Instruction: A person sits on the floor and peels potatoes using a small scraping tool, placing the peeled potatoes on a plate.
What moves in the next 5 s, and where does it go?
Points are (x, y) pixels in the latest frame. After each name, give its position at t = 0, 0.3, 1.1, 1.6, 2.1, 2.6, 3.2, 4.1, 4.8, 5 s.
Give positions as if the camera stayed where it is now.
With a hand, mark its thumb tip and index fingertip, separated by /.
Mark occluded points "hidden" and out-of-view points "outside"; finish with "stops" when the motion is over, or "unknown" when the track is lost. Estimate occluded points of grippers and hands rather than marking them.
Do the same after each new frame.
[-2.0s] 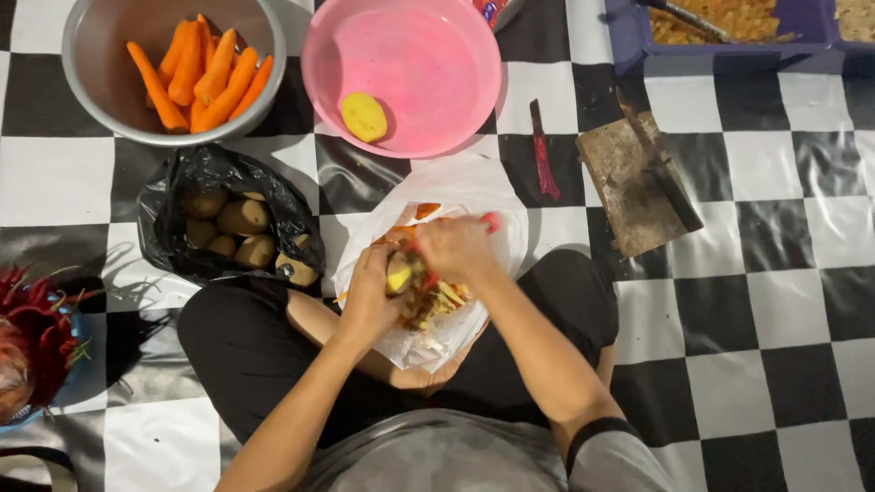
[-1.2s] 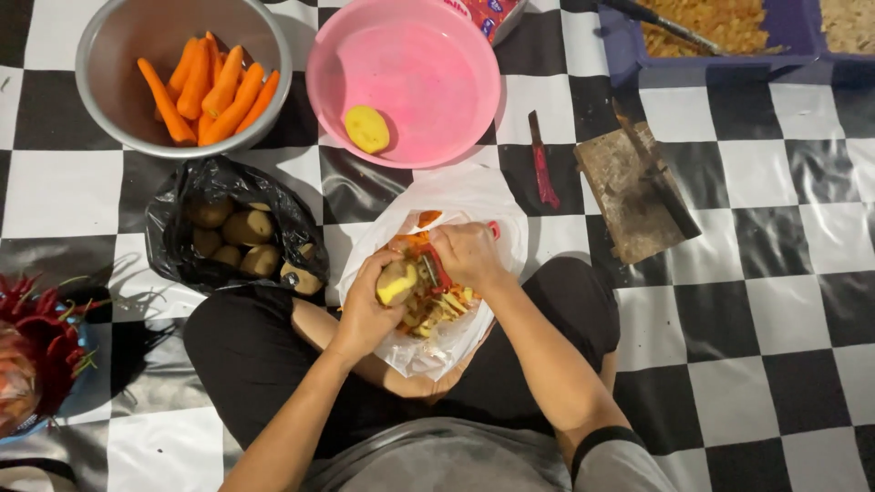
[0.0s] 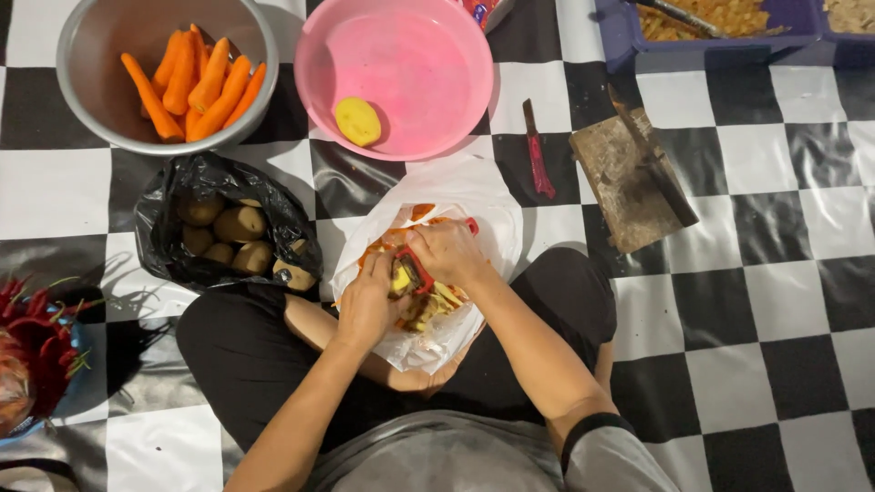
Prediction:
potato: (399, 279) (395, 282) (386, 279) (386, 276) (381, 272) (390, 281) stops
red vegetable peeler: (421, 267) (450, 249) (437, 256) (437, 253) (437, 257) (427, 265) (422, 269) (416, 267) (433, 255) (419, 269)
right hand: (408, 239)/(428, 251) (437, 228)/(449, 234) (420, 224)/(442, 240) (427, 217)/(444, 240) (431, 223)/(448, 245) (416, 231)/(439, 251) (410, 236)/(430, 250) (390, 239)/(416, 254) (425, 221)/(441, 243) (396, 237)/(417, 257)

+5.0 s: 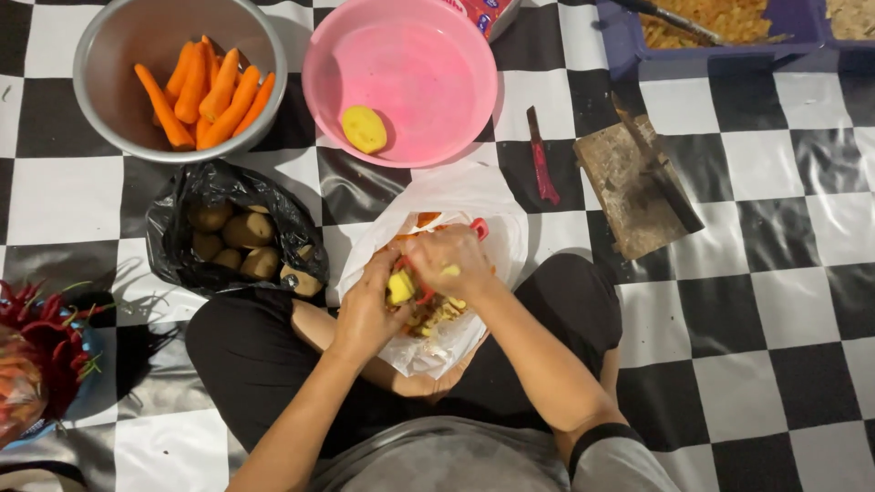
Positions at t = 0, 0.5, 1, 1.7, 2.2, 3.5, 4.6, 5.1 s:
red vegetable peeler: (427, 273) (439, 263) (446, 262) (437, 270) (419, 273) (446, 266) (433, 270) (444, 266)
left hand: (412, 304)/(398, 250) (408, 305)/(400, 253) (406, 300)/(390, 252) (417, 305)/(384, 252) (414, 312)/(385, 272) (412, 307)/(391, 251) stops
right hand: (404, 241)/(425, 261) (427, 229)/(444, 252) (436, 229)/(452, 250) (423, 226)/(439, 256) (399, 258)/(425, 270) (431, 233)/(449, 247) (416, 233)/(437, 252) (431, 233)/(446, 245)

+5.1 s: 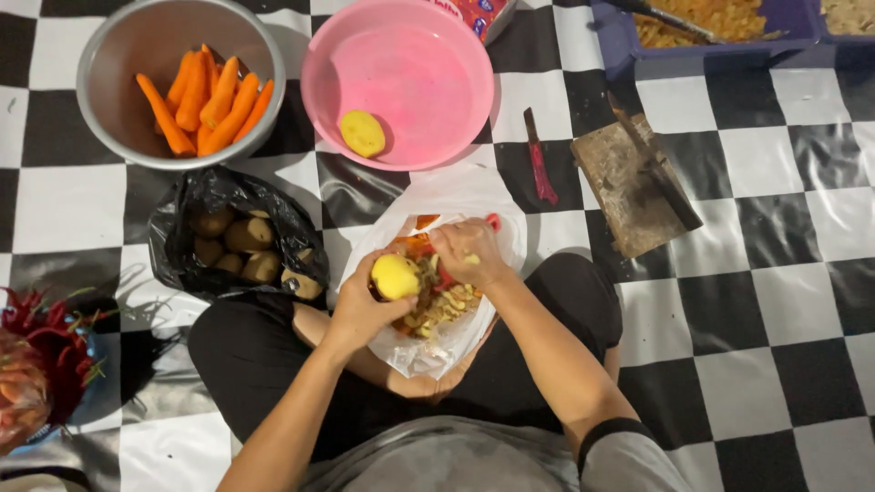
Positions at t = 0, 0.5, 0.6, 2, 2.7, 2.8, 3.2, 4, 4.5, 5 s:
red vegetable peeler: (443, 265) (432, 271) (428, 272) (430, 269) (448, 273) (449, 277) (445, 284) (425, 270) (442, 262) (443, 261)
left hand: (421, 302)/(388, 252) (414, 302)/(389, 258) (419, 303)/(392, 260) (401, 305)/(398, 249) (390, 269)/(367, 231) (389, 267)/(375, 242) (419, 296)/(364, 235) (411, 313)/(392, 261) (407, 313)/(394, 248) (405, 318)/(392, 257)
right hand: (430, 233)/(445, 244) (414, 246)/(433, 257) (412, 249)/(432, 260) (410, 239)/(432, 253) (441, 271)/(414, 242) (426, 231)/(429, 245) (408, 240)/(410, 258) (407, 264)/(428, 268) (428, 233)/(444, 242) (426, 237)/(446, 247)

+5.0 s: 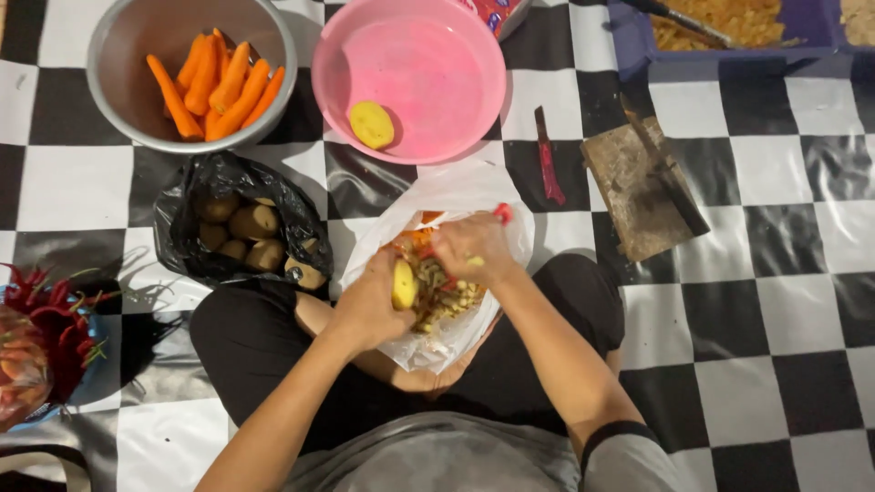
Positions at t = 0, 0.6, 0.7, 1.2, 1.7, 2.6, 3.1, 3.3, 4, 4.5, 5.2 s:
red vegetable peeler: (447, 260) (435, 270) (427, 274) (436, 270) (453, 260) (447, 262) (432, 273) (457, 255) (445, 267) (452, 254) (425, 276)
left hand: (408, 316)/(396, 254) (408, 313)/(400, 251) (414, 314)/(408, 253) (417, 311)/(405, 254) (422, 315)/(407, 258) (417, 312)/(410, 257) (421, 311)/(409, 257) (428, 311)/(412, 253) (420, 304)/(394, 252) (417, 317)/(416, 261) (410, 310)/(402, 264)
right hand: (431, 235)/(451, 245) (417, 246)/(439, 256) (408, 253)/(429, 263) (422, 244)/(440, 255) (437, 230)/(452, 241) (436, 233)/(454, 247) (418, 246)/(434, 260) (447, 222)/(461, 235) (430, 227)/(450, 253) (444, 225)/(461, 239) (410, 255)/(430, 265)

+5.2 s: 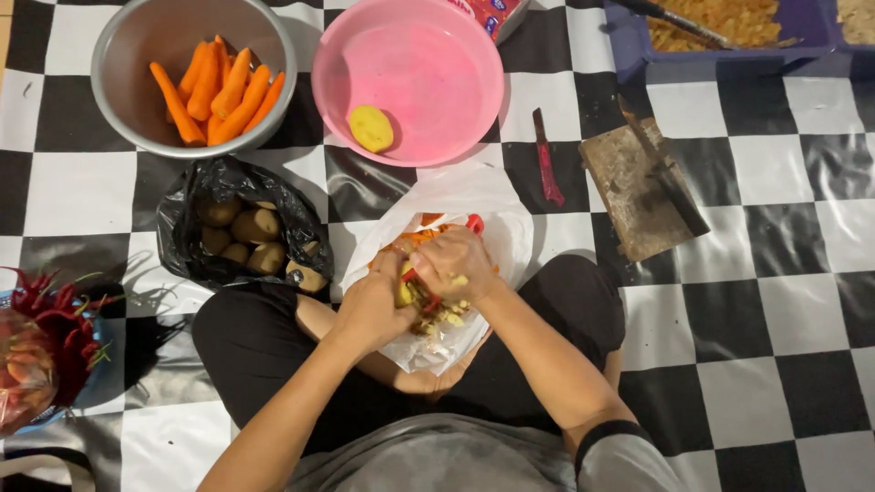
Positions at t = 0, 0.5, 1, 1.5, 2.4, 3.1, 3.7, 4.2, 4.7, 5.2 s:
potato: (406, 291) (408, 288) (403, 284) (399, 286) (402, 287) (401, 286) (404, 281) (402, 279) (402, 274) (393, 276)
red vegetable peeler: (427, 276) (442, 257) (463, 250) (428, 269) (427, 274) (422, 273) (433, 265) (448, 250) (441, 260) (454, 250)
left hand: (412, 309)/(404, 264) (414, 316)/(413, 266) (420, 313)/(410, 257) (423, 312)/(393, 248) (418, 303)/(399, 249) stops
right hand: (412, 255)/(432, 265) (427, 243)/(441, 250) (450, 220)/(465, 235) (407, 245)/(429, 255) (405, 244)/(427, 254) (399, 243)/(421, 254) (413, 237)/(434, 250) (440, 224)/(455, 237) (423, 226)/(438, 242) (441, 218)/(458, 236)

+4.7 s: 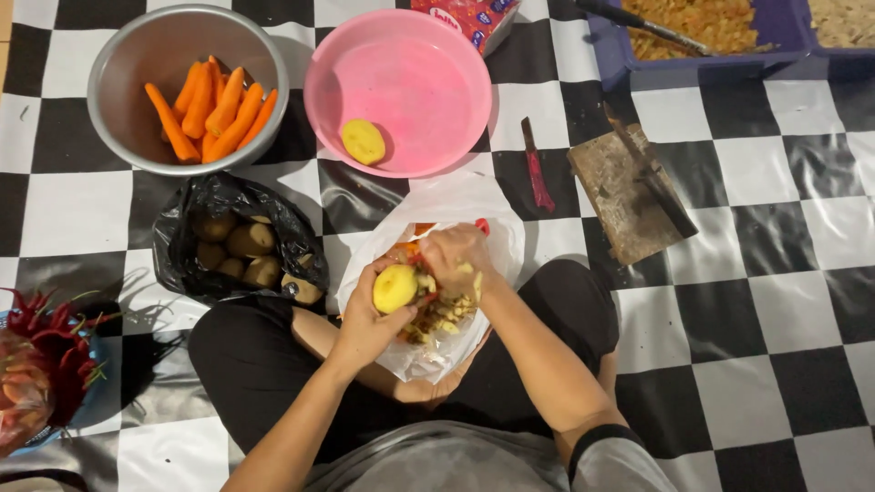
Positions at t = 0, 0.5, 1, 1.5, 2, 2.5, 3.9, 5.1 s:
left hand: (417, 313)/(397, 266) (416, 315)/(396, 264) (414, 313)/(390, 259) (417, 314)/(402, 260) (409, 315)/(392, 264) (404, 322)/(388, 261) (392, 322)/(388, 262) (396, 284)/(390, 263)
right hand: (415, 241)/(430, 256) (432, 233)/(450, 250) (412, 251)/(432, 266) (432, 229)/(449, 245) (432, 233)/(444, 250) (433, 229)/(449, 247) (430, 231)/(448, 248) (414, 247)/(433, 260)

